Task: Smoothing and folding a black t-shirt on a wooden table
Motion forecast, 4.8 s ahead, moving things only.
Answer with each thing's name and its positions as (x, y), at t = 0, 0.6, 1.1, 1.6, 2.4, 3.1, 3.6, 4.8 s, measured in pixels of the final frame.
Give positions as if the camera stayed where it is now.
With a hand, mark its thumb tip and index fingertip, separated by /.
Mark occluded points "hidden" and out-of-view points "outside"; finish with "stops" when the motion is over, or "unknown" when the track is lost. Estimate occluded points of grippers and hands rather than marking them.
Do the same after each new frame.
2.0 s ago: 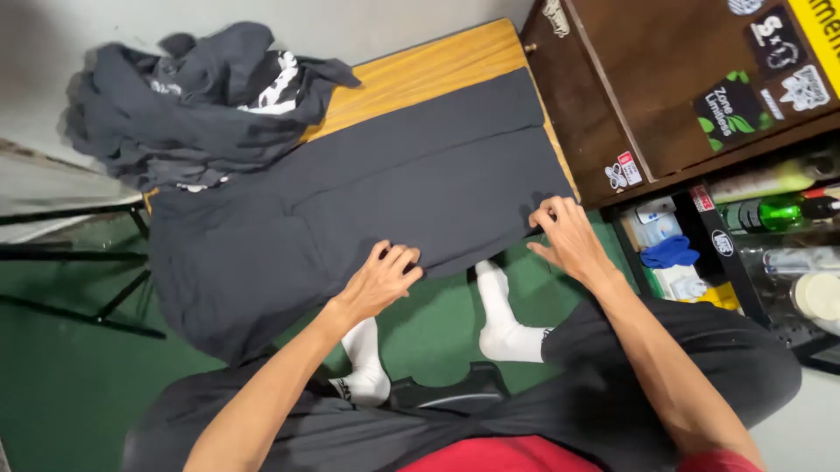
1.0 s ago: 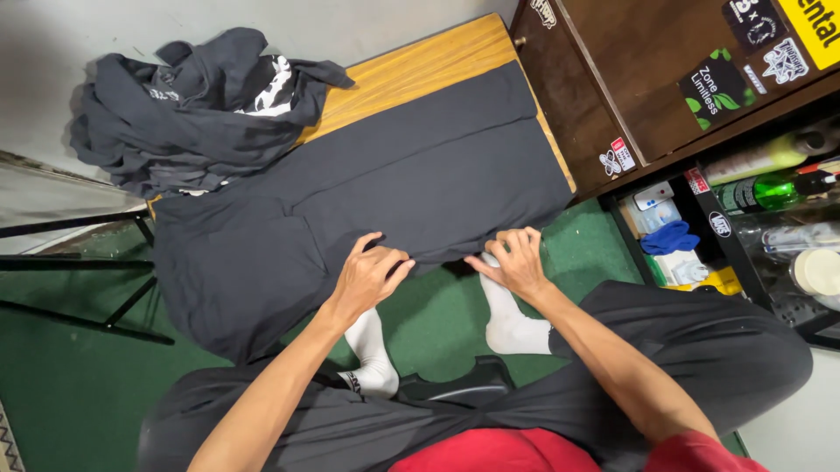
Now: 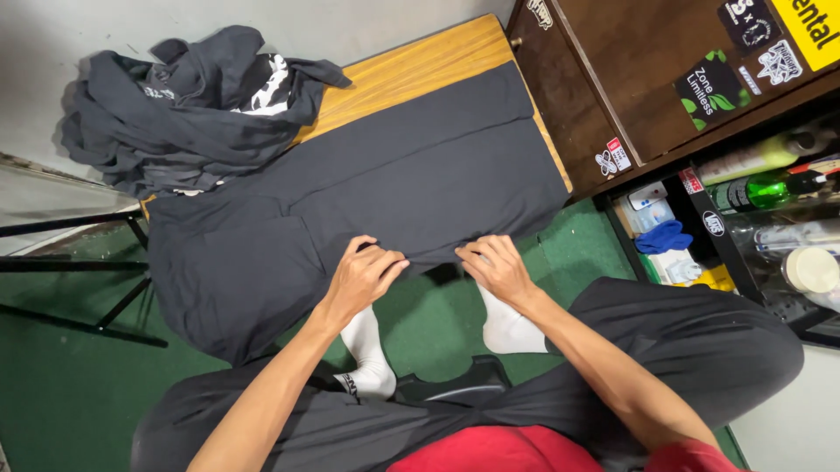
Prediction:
left hand: (404, 262)/(402, 260) (404, 260)/(404, 259) (395, 253)/(394, 251) (387, 235)/(373, 235) (446, 245)/(442, 205) (444, 242)/(439, 201) (372, 262)/(361, 260) (423, 223)/(416, 219)
right hand: (462, 259)/(460, 254) (527, 249)/(516, 230) (581, 186)/(581, 173) (555, 166)/(565, 163) (538, 212)/(558, 182) (519, 185)/(539, 146) (506, 191)/(504, 179) (538, 161)/(538, 149)

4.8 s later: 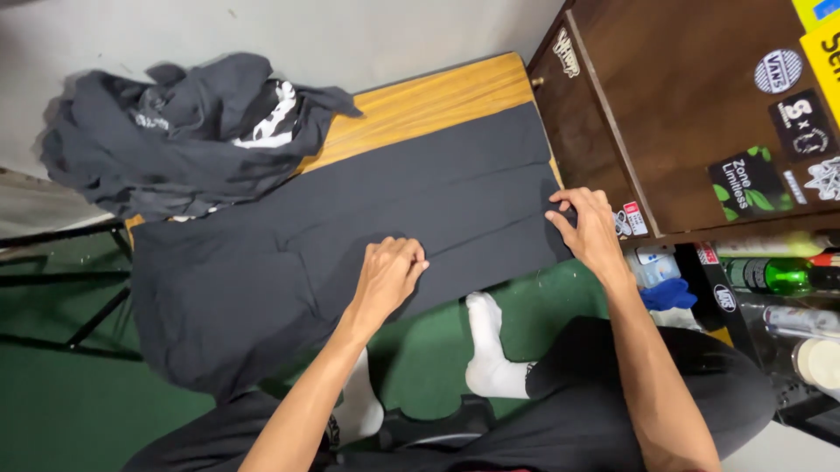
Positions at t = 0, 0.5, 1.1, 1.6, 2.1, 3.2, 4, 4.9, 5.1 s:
black t-shirt: (344, 239) (343, 238) (348, 237) (346, 238) (344, 240) (358, 238) (358, 246) stops
left hand: (425, 269)/(418, 265) (450, 257)/(442, 255) (453, 263)/(448, 252) (447, 257)/(443, 243) (450, 250)/(438, 246) (308, 327)/(299, 321) (288, 288)/(240, 263) (257, 304)/(219, 277) (254, 308)/(216, 279)
right hand: (550, 215)/(552, 203) (561, 216)/(564, 207) (571, 209)/(565, 198) (559, 205)/(575, 194) (516, 232)/(531, 199) (396, 287)/(395, 280) (392, 228)/(401, 187) (394, 253)/(402, 215) (392, 253)/(402, 217)

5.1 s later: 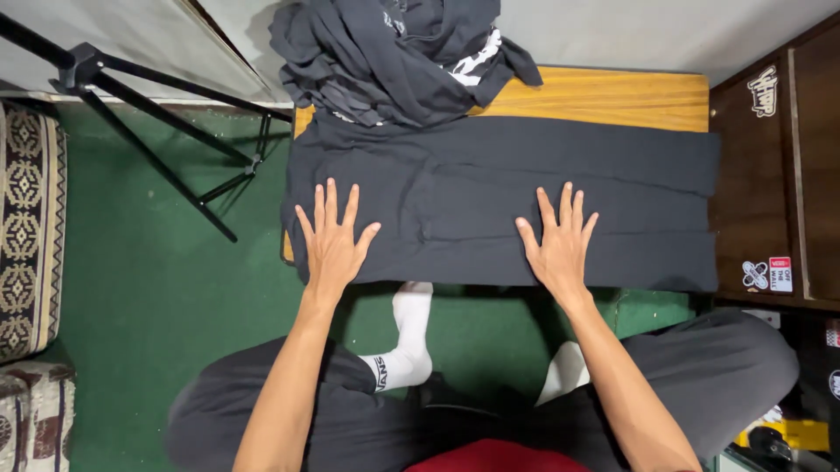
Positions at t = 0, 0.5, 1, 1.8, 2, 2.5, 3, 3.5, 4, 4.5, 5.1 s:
black t-shirt: (499, 203) (495, 201) (493, 206) (494, 205) (494, 202) (482, 196) (485, 195) (490, 200) (490, 200) (498, 203) (511, 200)
left hand: (377, 226)/(356, 188) (393, 237)/(370, 199) (412, 245)/(407, 209) (336, 255)/(314, 254) (307, 237)/(301, 219) (351, 237)/(332, 208) (400, 228)/(381, 188) (441, 235)/(429, 205) (454, 242)/(449, 221) (475, 224)/(487, 209) (572, 252)/(576, 209)
right hand: (519, 222)/(540, 193) (446, 245)/(454, 206) (426, 247)/(422, 234) (408, 254)/(407, 212) (410, 254)/(410, 212) (410, 235)/(413, 201) (415, 219)/(428, 178) (463, 236)/(472, 202) (573, 238)/(589, 210) (585, 255)/(616, 219) (683, 290)/(698, 286)

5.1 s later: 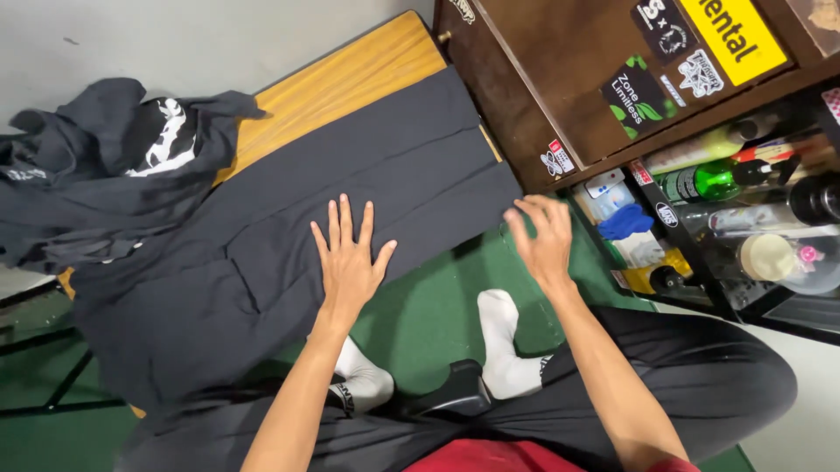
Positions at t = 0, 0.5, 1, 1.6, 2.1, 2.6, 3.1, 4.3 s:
black t-shirt: (304, 236) (305, 231) (309, 237) (308, 234) (300, 237) (294, 238) (292, 237) (282, 244)
left hand: (394, 243)/(370, 205) (379, 248)/(351, 214) (308, 279)/(258, 258) (286, 282)/(242, 263) (240, 254)/(202, 234) (197, 244)/(197, 242) (158, 249)/(154, 252) (96, 285)/(23, 292)
right hand: (508, 213)/(515, 203) (467, 204)/(475, 179) (400, 238)/(401, 197) (372, 226)/(368, 192) (261, 226)/(244, 187) (254, 229)/(250, 194) (251, 210)/(250, 195) (223, 216)/(212, 196)

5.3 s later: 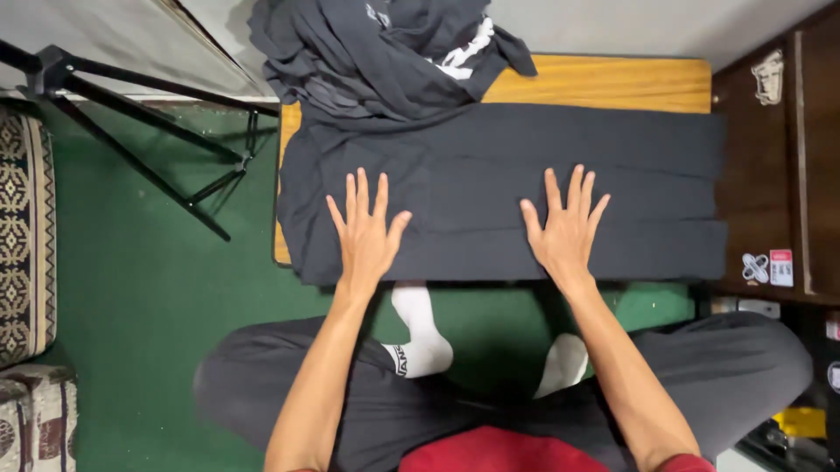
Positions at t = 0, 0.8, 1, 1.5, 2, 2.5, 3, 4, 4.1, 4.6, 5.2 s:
left hand: (409, 215)/(385, 178) (371, 243)/(344, 204) (362, 247)/(343, 209) (442, 228)/(418, 186) (424, 238)/(431, 222) (413, 229)/(412, 227) (420, 217)/(423, 190) (337, 208)/(332, 210) (334, 204)/(330, 208) (397, 253)/(384, 218) (353, 169)/(334, 148)
right hand: (524, 205)/(549, 174) (435, 249)/(451, 205) (490, 242)/(516, 198) (547, 238)/(575, 198) (541, 240)/(538, 225) (484, 241)/(484, 234) (486, 235)/(488, 226) (434, 230)/(440, 224) (432, 229)/(441, 221) (434, 262)/(439, 237) (422, 183)/(439, 182)

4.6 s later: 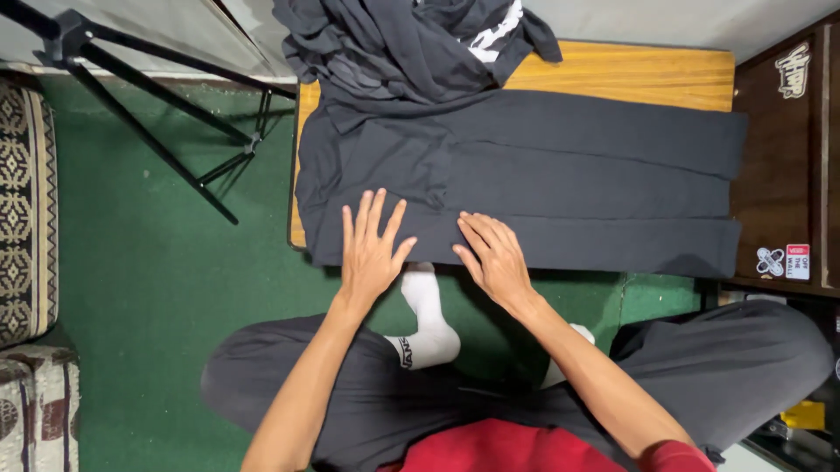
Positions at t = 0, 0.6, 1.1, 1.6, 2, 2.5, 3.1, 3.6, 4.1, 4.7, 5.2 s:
left hand: (416, 238)/(404, 202) (373, 152)/(354, 130) (349, 134)/(325, 114) (382, 221)/(361, 182) (361, 224)/(326, 188) (373, 216)/(345, 178) (352, 218)/(317, 182) (383, 193)/(345, 156) (398, 199)/(368, 164) (392, 200)/(359, 165) (387, 197)/(368, 158)
right hand: (454, 247)/(459, 223) (441, 168)/(458, 167) (443, 146)/(455, 140) (418, 215)/(427, 173) (416, 229)/(427, 179) (410, 222)/(419, 175) stops

